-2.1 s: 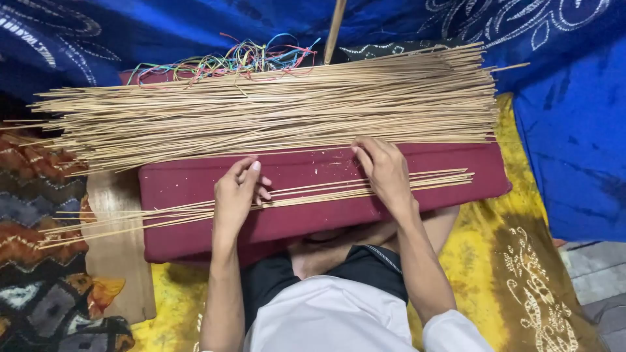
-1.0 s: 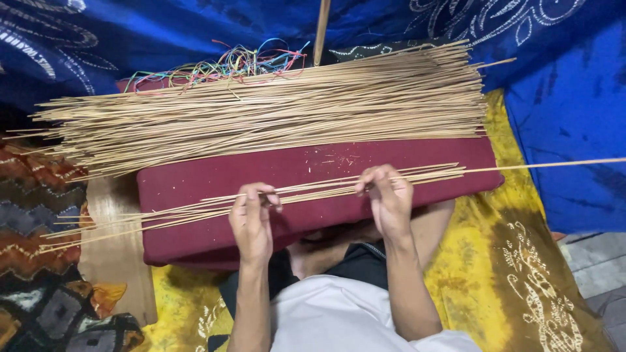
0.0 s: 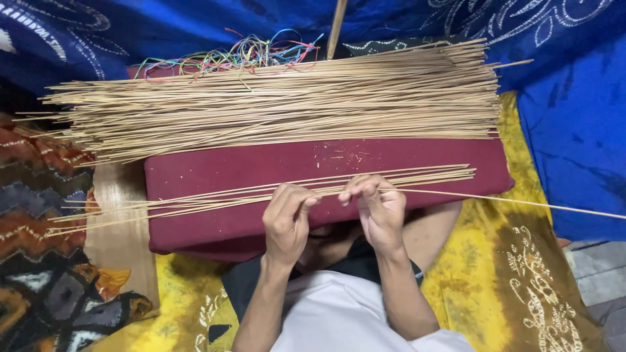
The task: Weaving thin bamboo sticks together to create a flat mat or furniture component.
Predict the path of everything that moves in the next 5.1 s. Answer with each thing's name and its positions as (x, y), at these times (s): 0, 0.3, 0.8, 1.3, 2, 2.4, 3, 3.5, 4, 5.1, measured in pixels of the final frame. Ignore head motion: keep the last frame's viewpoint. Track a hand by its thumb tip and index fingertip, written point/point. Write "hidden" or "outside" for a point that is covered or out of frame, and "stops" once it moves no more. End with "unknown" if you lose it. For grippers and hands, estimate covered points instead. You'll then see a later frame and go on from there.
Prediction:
thin bamboo stick: (543, 204) (543, 203) (536, 210) (528, 217) (510, 214) (470, 147) (488, 206) (474, 167) (443, 183) (410, 194)
left hand: (315, 194)/(322, 196) (313, 199)/(317, 192) (294, 189)/(315, 193) (305, 188)/(320, 190) (301, 194)/(314, 194) (303, 199)/(320, 201) (297, 191)/(312, 197) (316, 201)/(330, 202) (312, 199)/(324, 200) (303, 195)/(313, 196)
right hand: (367, 185)/(351, 195) (369, 186)/(352, 198) (359, 193)/(341, 203) (358, 192)/(344, 199) (334, 192)/(329, 194) (351, 188)/(338, 201) (339, 195)/(332, 195) (350, 187)/(339, 204) (351, 196)/(337, 201) (350, 196)/(340, 198)

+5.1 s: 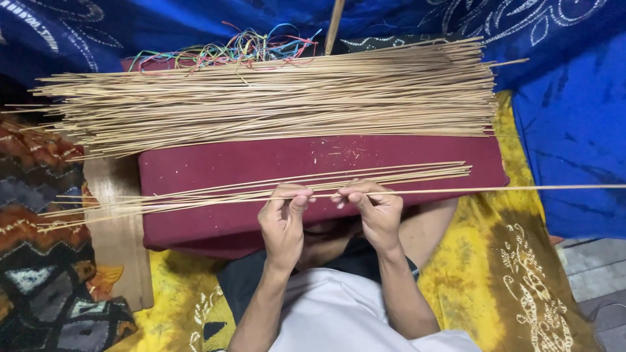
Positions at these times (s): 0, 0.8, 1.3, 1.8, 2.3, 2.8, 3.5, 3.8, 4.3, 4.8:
thin bamboo stick: (411, 192) (380, 192) (350, 190) (341, 191) (330, 192) (322, 193) (313, 194) (322, 197) (313, 204) (294, 200)
left hand: (303, 192)/(313, 193) (296, 189)/(301, 187) (301, 189)/(298, 190) (281, 191)/(280, 192) (299, 193)/(283, 184) (296, 193)/(282, 185) (298, 193)/(278, 182) (306, 197)/(285, 184) (307, 201)/(292, 188) (300, 198)/(282, 184)
right hand: (350, 193)/(339, 195) (342, 196)/(337, 193) (339, 193)/(334, 192) (340, 197)/(336, 192) (344, 194)/(342, 191) (360, 181)/(353, 191) (358, 181)/(353, 195) (349, 188)/(340, 199) (346, 200)/(343, 204) (354, 193)/(341, 195)

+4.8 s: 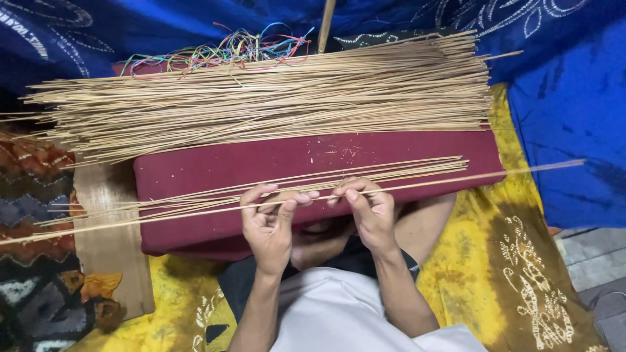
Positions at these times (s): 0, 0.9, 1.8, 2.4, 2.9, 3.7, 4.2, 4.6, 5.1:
thin bamboo stick: (289, 200) (275, 200) (251, 207) (248, 195) (223, 199) (213, 204) (193, 212) (183, 206) (167, 212)
left hand: (294, 198)/(275, 184) (294, 195)/(274, 181) (287, 198)/(274, 188) (304, 186)/(299, 176) (297, 187)/(289, 179) (297, 192)/(287, 185) (291, 192)/(285, 186) (290, 193)/(282, 184) (299, 195)/(292, 184)
right hand: (349, 191)/(336, 194) (373, 183)/(360, 194) (356, 181)/(358, 158) (354, 177)/(344, 171) (374, 173)/(363, 175) (369, 183)/(346, 183) (369, 178)/(350, 185) (374, 179)/(359, 189) (362, 185)/(355, 195)

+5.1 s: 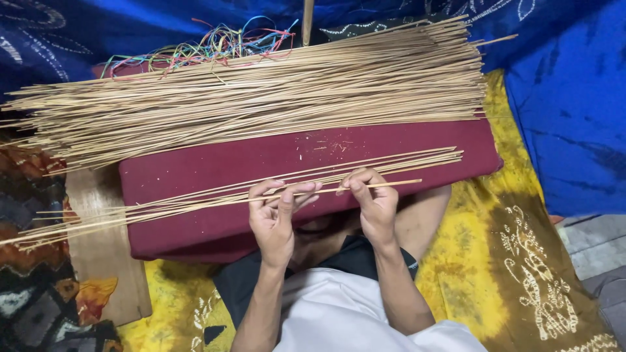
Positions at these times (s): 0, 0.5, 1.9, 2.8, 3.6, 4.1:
thin bamboo stick: (152, 214) (140, 208) (133, 225) (126, 228) (130, 215) (128, 217)
left hand: (287, 192)/(280, 182) (266, 194)/(269, 194) (274, 190)/(268, 194) (288, 190)/(279, 194) (295, 188)/(287, 190) (292, 187)/(285, 188)
right hand: (352, 181)/(345, 191) (352, 196)/(346, 194) (347, 189)/(339, 184) (352, 184)/(345, 188) (424, 176)/(369, 178) (354, 189)/(355, 175)

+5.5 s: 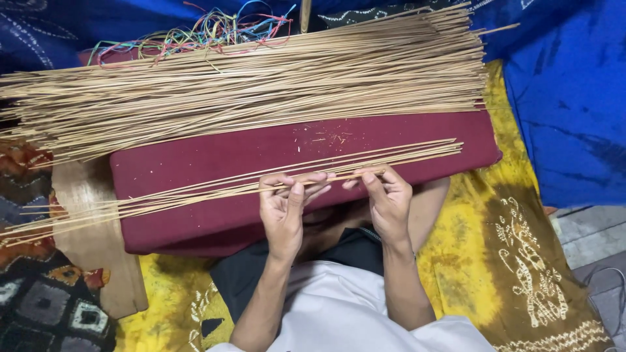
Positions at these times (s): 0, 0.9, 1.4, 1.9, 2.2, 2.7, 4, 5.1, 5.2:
thin bamboo stick: (132, 210) (219, 193) hidden hidden hidden hidden hidden hidden hidden
thin bamboo stick: hidden hidden hidden (256, 103) (217, 128) (371, 158) (502, 206) (530, 180) (530, 183)
left hand: (298, 183)/(290, 179) (199, 195)/(209, 214) (259, 180)/(250, 162) (271, 132)/(262, 116) (229, 120)/(232, 99) (230, 171)/(252, 166) (271, 183)/(288, 177) (285, 188)/(297, 204) (271, 198)/(290, 214)
right hand: (365, 173)/(354, 173) (445, 145)/(454, 141) (379, 128)/(375, 121) (329, 89)/(326, 85) (358, 106)/(354, 101) (404, 146)/(387, 157) (332, 187)/(320, 192) (377, 171)/(361, 182) (377, 172)/(362, 183)

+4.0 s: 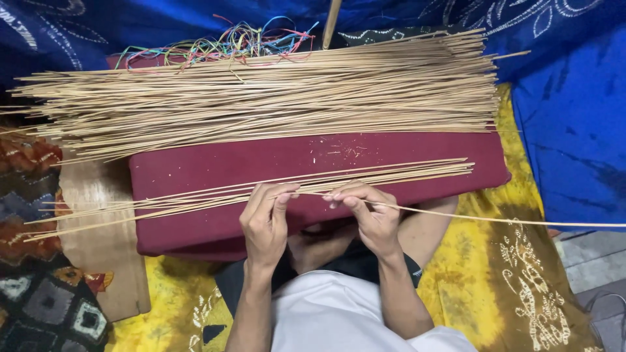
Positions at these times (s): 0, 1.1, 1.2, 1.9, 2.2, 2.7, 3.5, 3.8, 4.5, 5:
thin bamboo stick: (514, 222) (542, 198) (542, 201) (547, 203) (542, 207) (537, 205) (534, 202) (530, 206) (524, 196) (506, 198)
left hand: (286, 190)/(302, 185) (300, 195)/(310, 212) (287, 205)/(302, 221) (308, 199)/(319, 197) (303, 192)/(317, 202) (303, 202)/(320, 204) (326, 200)/(330, 198) (317, 199)/(324, 198) (318, 202)/(328, 204) (318, 200)/(324, 200)
right hand: (345, 197)/(333, 201) (388, 183)/(372, 193) (388, 184)/(373, 194) (381, 188)/(364, 197) (377, 191)/(360, 200) (374, 199)/(357, 207) (364, 195)/(348, 205) (358, 196)/(346, 202) (353, 195)/(348, 204) (353, 199)/(353, 202)

